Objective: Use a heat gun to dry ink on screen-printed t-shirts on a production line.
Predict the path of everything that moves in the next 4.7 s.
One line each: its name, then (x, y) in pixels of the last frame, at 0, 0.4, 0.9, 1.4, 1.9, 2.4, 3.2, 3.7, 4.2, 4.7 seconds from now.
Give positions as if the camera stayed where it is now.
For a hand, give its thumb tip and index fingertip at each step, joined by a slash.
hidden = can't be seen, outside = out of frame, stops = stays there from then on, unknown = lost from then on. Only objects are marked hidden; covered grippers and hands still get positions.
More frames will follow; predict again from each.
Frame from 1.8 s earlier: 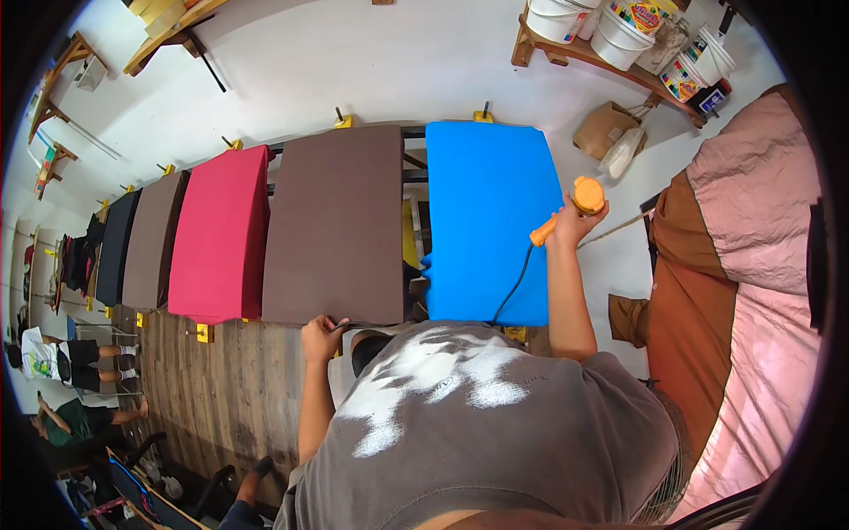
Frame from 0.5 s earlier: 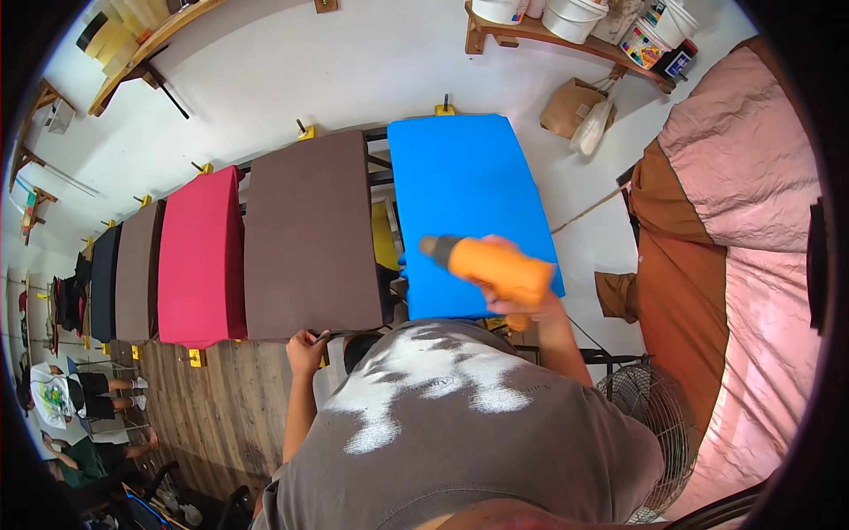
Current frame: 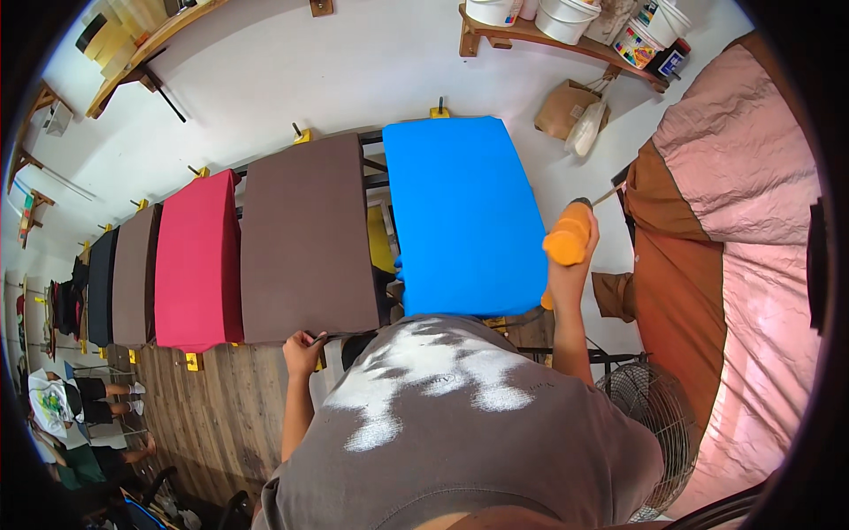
orange heat gun: (569, 237) (468, 282) (532, 252) (501, 241) (506, 264) (558, 246) (527, 217) (450, 221) (559, 211) (459, 211)
right hand: (547, 244)/(583, 210) (472, 311)/(461, 261) (512, 263)/(537, 231) (478, 252)/(483, 236) (493, 271)/(514, 237) (534, 231)/(541, 232) (501, 211)/(508, 210) (442, 237)/(451, 203) (532, 202)/(562, 199) (442, 220)/(459, 194)

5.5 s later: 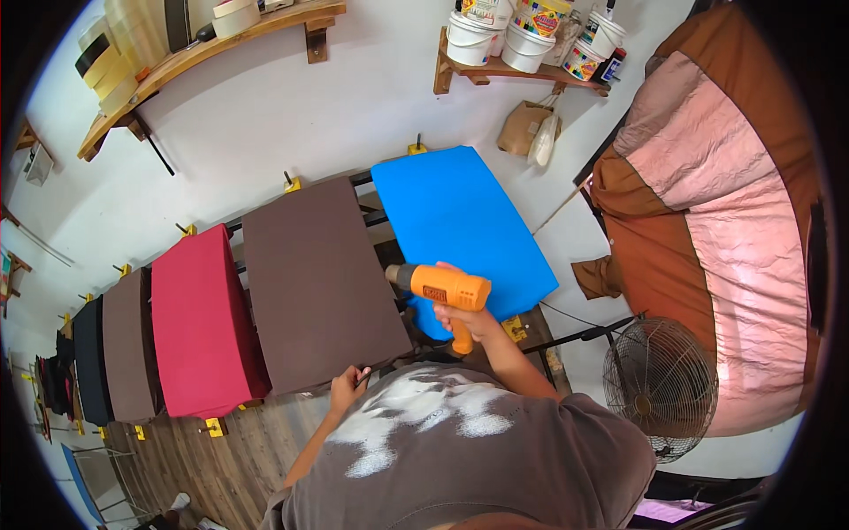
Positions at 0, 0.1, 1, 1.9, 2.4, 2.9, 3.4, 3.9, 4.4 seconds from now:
orange heat gun: (446, 286) (468, 261) (491, 188) (473, 164) (410, 166) (447, 152) (468, 170) (436, 223) (536, 226)
left hand: (369, 370)/(357, 382) (367, 369)/(356, 381) (348, 380)/(341, 395) (348, 379)/(340, 394) (346, 380)/(338, 396) (348, 381)/(340, 395) (344, 378)/(338, 394) (351, 373)/(343, 389) (357, 369)/(350, 384)
right hand: (440, 308)/(444, 267) (454, 279)/(465, 249) (475, 185)/(477, 189) (460, 158)/(484, 155) (397, 175)/(397, 167) (436, 159)/(454, 137) (448, 174)/(463, 167) (433, 234)/(430, 201) (512, 232)/(530, 218)

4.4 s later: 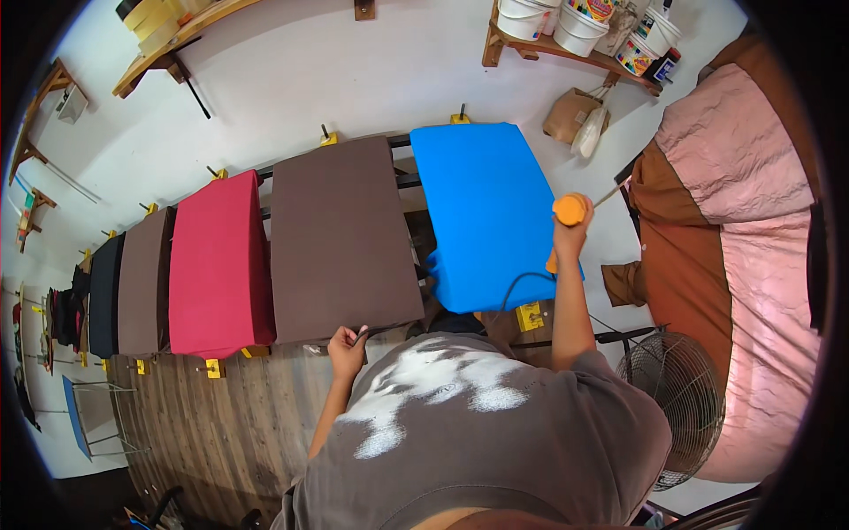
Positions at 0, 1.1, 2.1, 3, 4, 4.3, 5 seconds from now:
orange heat gun: (569, 212) (517, 271) (529, 257) (590, 242) (580, 249) (483, 300) (491, 302)
right hand: (544, 215)/(564, 203) (504, 290)/(513, 258) (514, 280)/(531, 245) (557, 248)/(587, 230) (556, 259)/(583, 237) (478, 316)/(481, 271) (487, 317)/(490, 276)

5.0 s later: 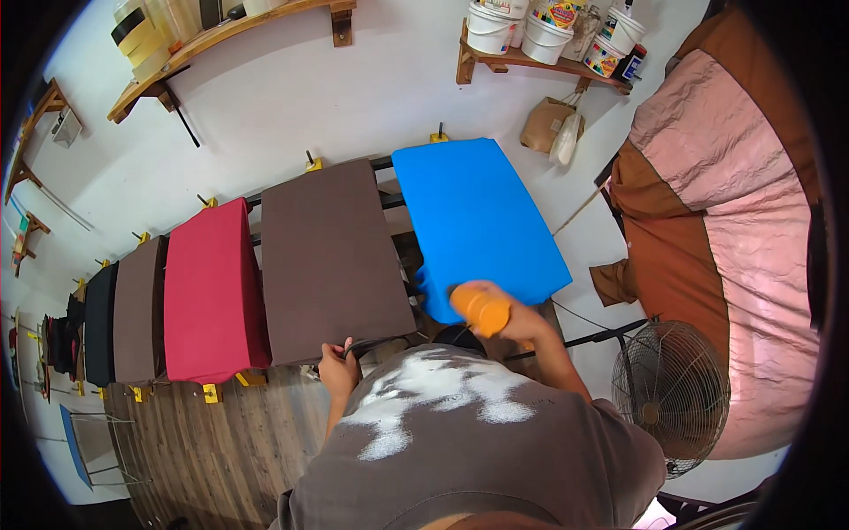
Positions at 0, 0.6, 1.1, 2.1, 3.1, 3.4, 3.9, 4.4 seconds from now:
orange heat gun: (482, 309) (594, 273) (517, 288) (569, 262) (548, 271) (486, 295) (498, 305) (579, 251)
right hand: (479, 324)/(478, 284) (569, 269)/(579, 267) (508, 311)/(508, 269) (540, 277)/(561, 244) (539, 288)/(561, 247) (484, 313)/(495, 268) (505, 320)/(499, 273) (562, 263)/(587, 236)

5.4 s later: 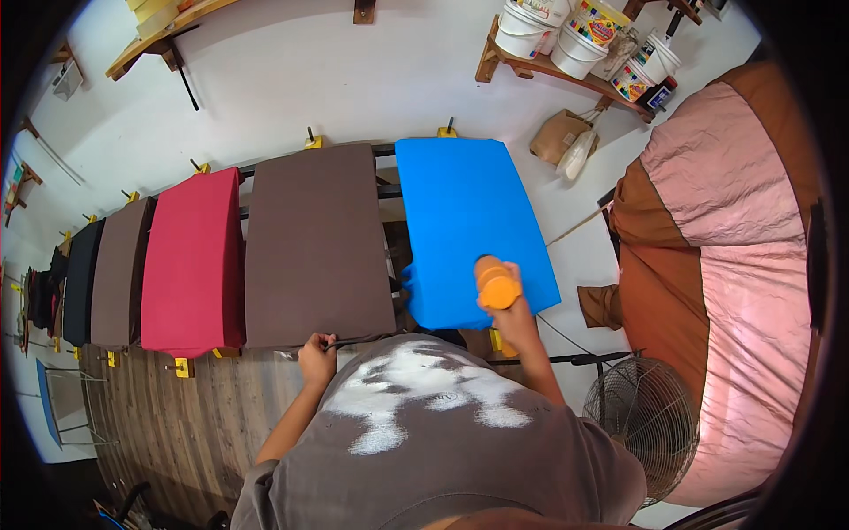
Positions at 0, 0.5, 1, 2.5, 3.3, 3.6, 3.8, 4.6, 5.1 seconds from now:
orange heat gun: (496, 284) (544, 270) (525, 283) (469, 338) (479, 333) (579, 290) (533, 308) (476, 320) (593, 313)
right hand: (480, 300)/(501, 269) (520, 281)/(548, 264) (505, 298)/(529, 286) (470, 358)/(464, 312) (480, 352)/(478, 310) (551, 302)/(571, 281) (516, 322)/(536, 287) (473, 334)/(482, 296) (565, 307)/(576, 299)

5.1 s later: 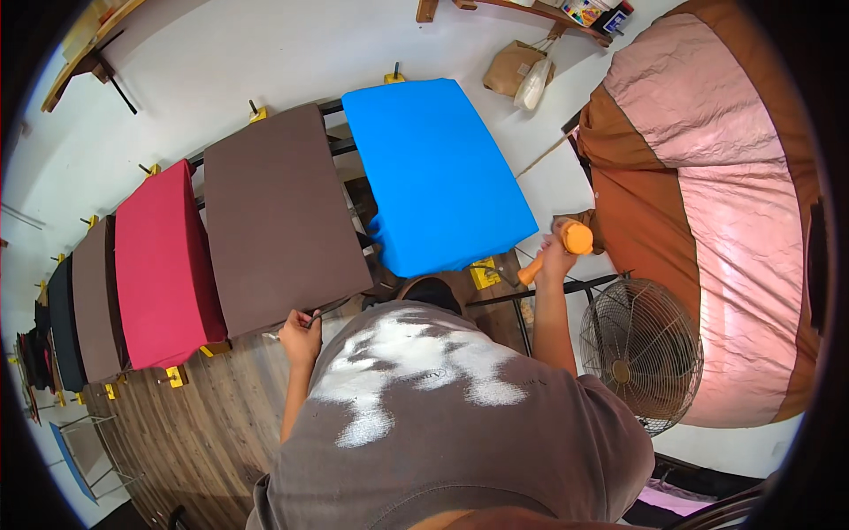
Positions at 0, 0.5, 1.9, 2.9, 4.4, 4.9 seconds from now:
orange heat gun: (573, 238) (434, 283) (461, 232) (448, 233) (467, 207) (592, 184)
left hand: (317, 312)/(307, 325) (316, 314)/(307, 326) (307, 314)/(301, 324) (310, 317)/(296, 316) (312, 313)/(278, 297) (315, 312)/(280, 295)
right hand: (543, 235)/(553, 227) (446, 296)/(427, 254) (457, 254)/(463, 220) (458, 250)/(453, 233) (468, 225)/(464, 199) (561, 166)/(559, 162)

